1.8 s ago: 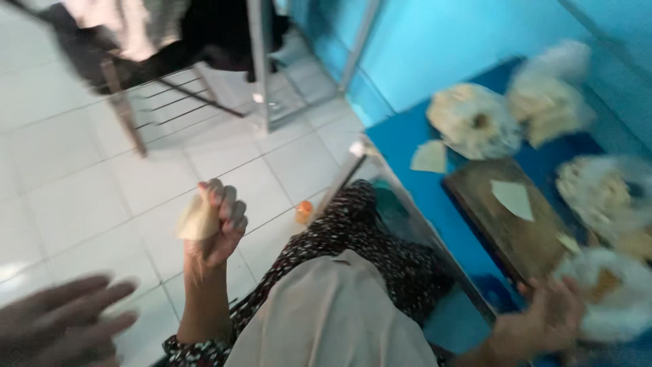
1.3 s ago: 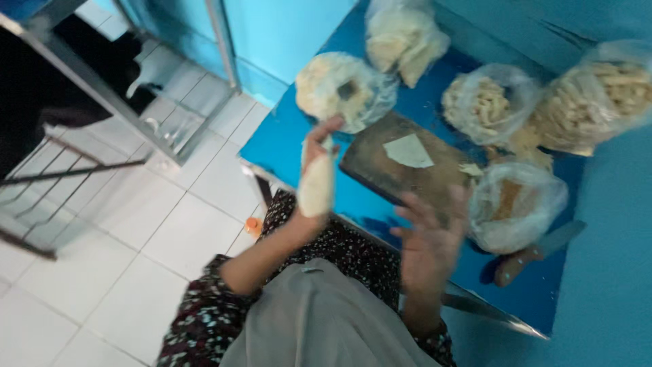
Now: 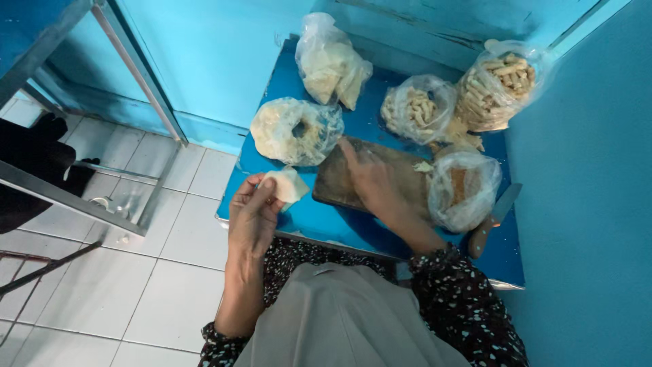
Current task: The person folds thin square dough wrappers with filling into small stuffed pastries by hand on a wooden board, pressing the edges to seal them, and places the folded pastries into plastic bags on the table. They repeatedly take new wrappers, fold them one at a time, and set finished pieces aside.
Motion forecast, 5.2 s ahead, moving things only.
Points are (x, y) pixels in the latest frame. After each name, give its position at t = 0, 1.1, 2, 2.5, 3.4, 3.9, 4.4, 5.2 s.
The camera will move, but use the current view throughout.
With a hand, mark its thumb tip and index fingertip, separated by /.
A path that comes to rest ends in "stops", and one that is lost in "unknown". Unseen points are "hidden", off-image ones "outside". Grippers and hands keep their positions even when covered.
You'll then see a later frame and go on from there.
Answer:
thin dough wrapper: (286, 186) (369, 188) (365, 186) (354, 182) (30, 243) outside (2, 342) (366, 189)
left hand: (267, 183)/(268, 178) (362, 179)/(357, 171) (355, 190)/(349, 178) (315, 187)/(306, 174) (30, 250)/(5, 257) outside (43, 322)/outside (353, 195)/(341, 168)
right hand: (353, 165)/(345, 129) (380, 195)/(397, 160) (377, 180)/(391, 145) (417, 226)/(430, 217) (414, 208)/(428, 200) unknown

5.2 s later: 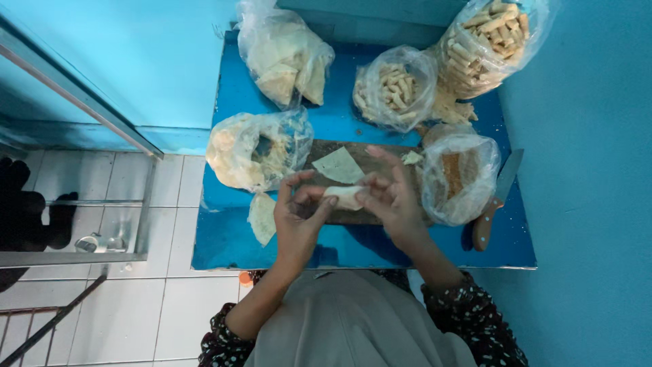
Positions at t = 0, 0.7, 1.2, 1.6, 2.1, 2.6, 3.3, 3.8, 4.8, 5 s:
left hand: (334, 201)/(315, 173) (339, 187)/(342, 154) (320, 183)/(323, 166) (320, 182)/(321, 174) (320, 185)/(321, 167) (327, 190)/(328, 176) (323, 207)/(325, 188) (322, 204)/(325, 183) (303, 200)/(295, 192) (308, 197)/(298, 192)
right hand: (358, 197)/(370, 152) (353, 195)/(359, 150) (351, 164)/(356, 123) (357, 151)/(351, 118) (350, 147)/(339, 128) (364, 167)/(349, 137) (277, 152)/(270, 150) (363, 180)/(339, 172) (455, 193)/(459, 156) (456, 185)/(471, 155)

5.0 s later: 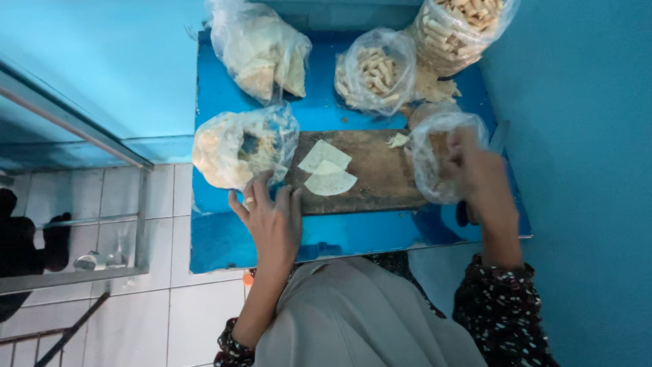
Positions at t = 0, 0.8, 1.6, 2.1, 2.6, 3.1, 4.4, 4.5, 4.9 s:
thin dough wrapper: (330, 180) (330, 180) (327, 175) (327, 174) (321, 170) (323, 164) (319, 162) (318, 162) (324, 159)
left hand: (298, 191)/(288, 188) (313, 186)/(309, 177) (320, 188)/(320, 175) (320, 185)/(316, 176) (318, 186)/(316, 183) (319, 177)/(318, 175) (318, 171)/(314, 146) (318, 170)/(311, 139) (320, 172)/(305, 139)
right hand: (444, 164)/(456, 133) (341, 182)/(343, 161) (342, 184)/(349, 152) (334, 189)/(334, 158) (333, 178)/(335, 156) (332, 169)/(332, 150) (328, 161)/(327, 146) (326, 157)/(322, 142) (322, 134)/(322, 110)

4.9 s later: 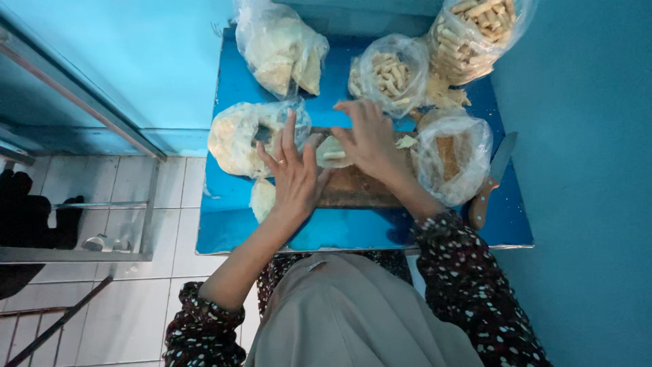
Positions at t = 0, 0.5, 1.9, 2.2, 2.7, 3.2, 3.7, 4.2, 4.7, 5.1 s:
thin dough wrapper: (328, 147) (328, 147) (328, 147) (328, 147) (334, 177) (336, 180) (336, 180) (336, 180) (343, 179) (337, 179)
left hand: (329, 172)/(317, 137) (322, 163)/(317, 148) (319, 203)/(315, 190) (313, 192)/(303, 187) (317, 187)/(307, 183) (321, 188)/(315, 187) (317, 188)/(313, 183) (319, 187)/(315, 179) (328, 182)/(327, 170) (332, 185)/(334, 170)
right hand: (334, 133)/(335, 110) (329, 160)/(321, 130) (277, 139)/(268, 136) (333, 136)/(306, 135) (349, 184)/(339, 160) (426, 153)/(432, 141) (443, 158)/(445, 143) (336, 186)/(338, 169) (360, 183)/(364, 158) (351, 185)/(357, 157)

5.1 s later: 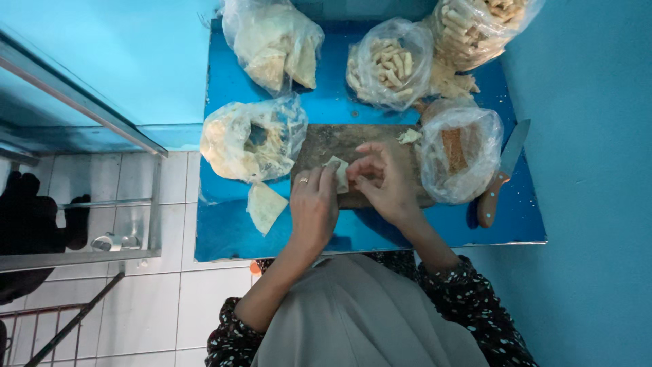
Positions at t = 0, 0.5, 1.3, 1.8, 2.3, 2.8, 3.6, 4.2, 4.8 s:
thin dough wrapper: (338, 173) (340, 174) (337, 163) (334, 161) (336, 158) (335, 158) (345, 124) hidden hidden
small stack of dough wrappers: (265, 206) (265, 206) (265, 206) (265, 206) (265, 206) (265, 206) (271, 198) (304, 199) (306, 196)
left hand: (332, 182)/(334, 166) (324, 185)/(322, 173) (331, 171)/(327, 165) (330, 172)/(327, 165) (328, 166)/(326, 157) (262, 178)/(242, 158) (273, 202)/(256, 194) (294, 201)/(271, 185) (253, 204)/(240, 199)
right hand: (353, 179)/(359, 150) (346, 199)/(344, 174) (345, 172)/(346, 156) (343, 175)/(342, 162) (340, 170)/(341, 153) (334, 140)/(333, 115) (358, 127)/(346, 100) (318, 192)/(320, 139) (322, 208)/(322, 179)

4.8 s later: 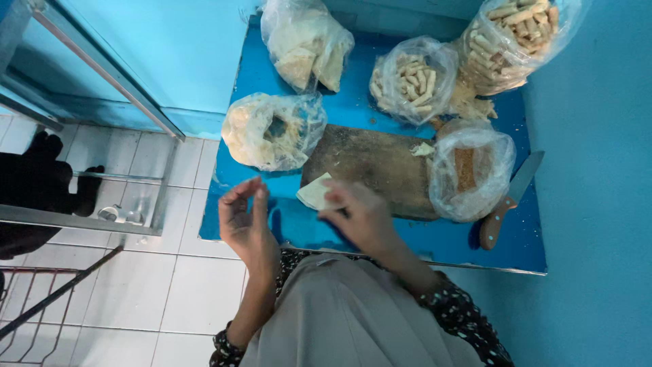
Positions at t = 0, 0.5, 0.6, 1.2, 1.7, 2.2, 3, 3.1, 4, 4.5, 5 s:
small stack of dough wrappers: (317, 193) (327, 204) (338, 207) (336, 209) (275, 200) (298, 204) (301, 201) (307, 201) (279, 208) (323, 221) hidden
thin dough wrapper: hidden hidden hidden hidden (405, 160) (341, 176) (341, 176) (341, 176) (347, 164) (350, 175) (341, 168)
left hand: (265, 194)/(253, 187) (332, 219)/(326, 203) (336, 222)/(329, 206) (331, 215)/(328, 210) (258, 207)/(260, 201) (280, 210)/(281, 204) (282, 204)/(284, 200) (288, 205)/(290, 200) (272, 207)/(270, 200) (338, 191)/(340, 185) (330, 178)/(328, 154)
right hand: (329, 208)/(334, 180) (347, 205)/(348, 183) (352, 206)/(352, 185) (351, 211)/(357, 189) (398, 175)/(410, 159) (370, 181)/(372, 163) (375, 188)/(374, 164) (362, 194)/(361, 166) (339, 184)/(327, 162) (368, 177)/(366, 152) (356, 178)/(354, 159)

